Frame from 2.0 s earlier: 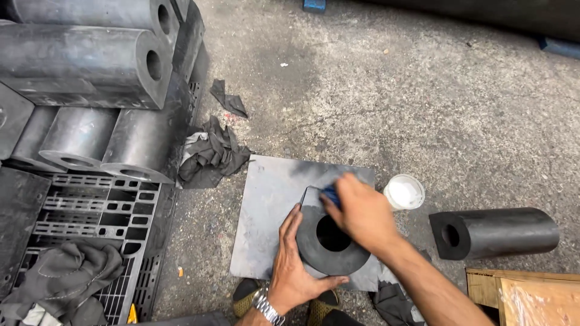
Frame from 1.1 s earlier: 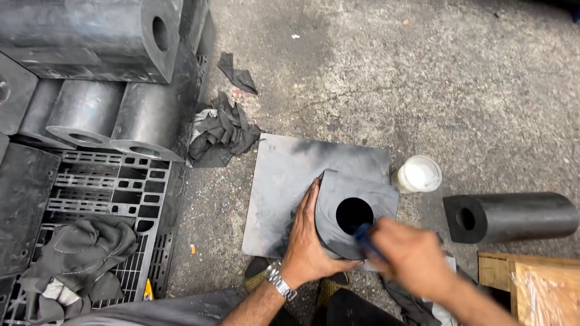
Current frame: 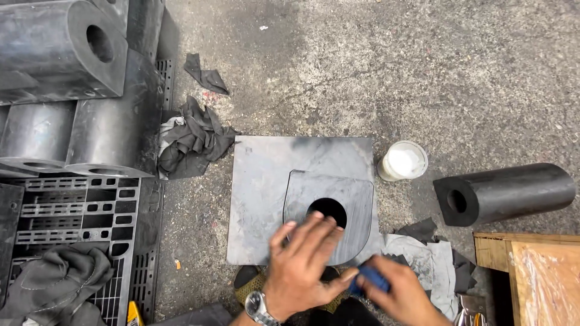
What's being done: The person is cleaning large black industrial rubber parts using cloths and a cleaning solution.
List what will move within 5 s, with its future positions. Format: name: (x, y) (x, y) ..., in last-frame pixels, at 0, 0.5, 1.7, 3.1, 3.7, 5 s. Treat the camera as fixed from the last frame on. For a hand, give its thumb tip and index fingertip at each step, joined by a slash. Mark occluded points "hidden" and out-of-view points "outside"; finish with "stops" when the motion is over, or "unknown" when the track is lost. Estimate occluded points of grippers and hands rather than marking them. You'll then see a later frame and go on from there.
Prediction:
black D-shaped rubber fender: (328, 216) (288, 167) (332, 176) (351, 223) (349, 212) (349, 236)
blue cloth: (370, 279) (320, 234) (396, 212) (364, 193) (428, 239) (381, 201)
left hand: (350, 266)/(325, 218) (330, 179)/(300, 166) (335, 201)/(294, 159) (337, 211)/(312, 167) (342, 201)/(324, 154) (339, 225)/(313, 177)
right hand: (358, 280)/(363, 272) (325, 223)/(317, 212) (382, 221)/(395, 199) (352, 193)/(366, 179) (411, 234)/(424, 229) (371, 210)/(386, 202)

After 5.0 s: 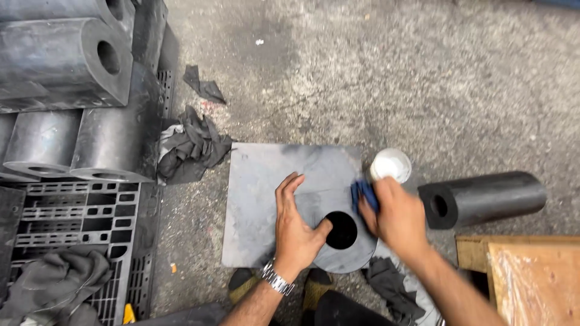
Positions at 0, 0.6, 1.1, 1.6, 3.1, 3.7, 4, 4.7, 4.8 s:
black D-shaped rubber fender: (335, 228) (336, 221) (338, 219) (329, 178) hidden hidden hidden hidden hidden
blue cloth: (364, 196) (337, 253) (422, 290) (429, 279) stops
black D-shaped rubber fender: (60, 65) (60, 65) (60, 65) (60, 65) (60, 65) (60, 65) (22, 81) (290, 189) (303, 187)
left hand: (326, 219)/(300, 174) (331, 210)/(302, 176) (361, 265)/(346, 236) (330, 181)/(299, 159) (264, 287)/(248, 274) outside outside (181, 174)/(193, 192) (208, 181)/(215, 200)
right hand: (356, 204)/(369, 196) (343, 255)/(355, 242) (418, 278)/(429, 286) (362, 241)/(345, 245) unknown

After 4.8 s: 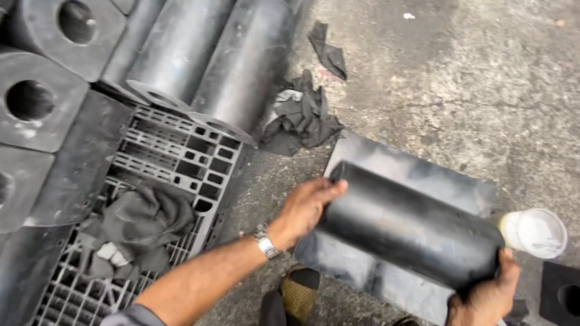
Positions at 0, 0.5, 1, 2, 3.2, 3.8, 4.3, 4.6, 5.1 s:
black D-shaped rubber fender: (412, 226) (427, 254) (427, 261) (427, 261) (427, 261) (427, 261) (427, 261) (427, 261) (404, 247)
large dark grey rag: (140, 228) (140, 228) (108, 288) (448, 270) (401, 240) (384, 235) (396, 314) (333, 278) (479, 295)
left hand: (343, 193)/(332, 209) (343, 234)/(331, 222) (80, 255)/(77, 261) (382, 270)/(390, 250) (411, 263)/(403, 211) (351, 291)/(362, 276) outside outside/(346, 309) outside/(459, 325)

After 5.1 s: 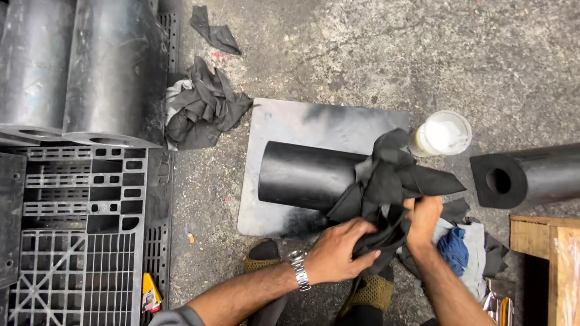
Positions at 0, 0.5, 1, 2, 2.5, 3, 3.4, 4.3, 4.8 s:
black D-shaped rubber fender: (328, 179) (335, 179) (338, 182) (329, 176) (336, 170) (327, 149) (333, 149) (348, 134) (348, 138)
large dark grey rag: (388, 195) (378, 181) (398, 205) (254, 153) (242, 193) (380, 156) (267, 84) (351, 175) (269, 83)
left hand: (375, 255)/(371, 228) (325, 216)/(327, 156) (329, 217)/(329, 155) (253, 178)/(257, 166) (259, 192)/(258, 184) (376, 213)/(380, 186) (256, 102)/(248, 102) (366, 193)/(354, 180) (268, 62)/(264, 56)
right hand: (400, 199)/(405, 180) (397, 213)/(400, 201) (394, 230)/(394, 228) (382, 182)/(394, 181) (403, 151)/(383, 167) (394, 167)/(389, 166) (407, 153)/(397, 155) (407, 165)/(381, 165) (400, 168)/(367, 174)

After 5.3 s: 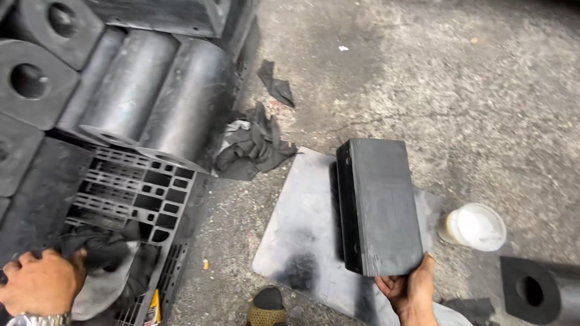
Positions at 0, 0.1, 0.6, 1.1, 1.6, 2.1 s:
black D-shaped rubber fender: (379, 206) (376, 203) (329, 210) (364, 237) (377, 257) (367, 255)
large dark grey rag: (104, 270) (117, 273) stops
left hand: (86, 244)/(61, 248) (118, 232)/(99, 231) (353, 146)/(325, 146) (323, 207)/(306, 192) (318, 275)/(305, 249) (267, 230)/(263, 226)
right hand: (426, 250)/(394, 247) (425, 251)/(395, 248) (373, 265)/(352, 268) (452, 270)/(438, 269) (440, 275)/(456, 271) outside

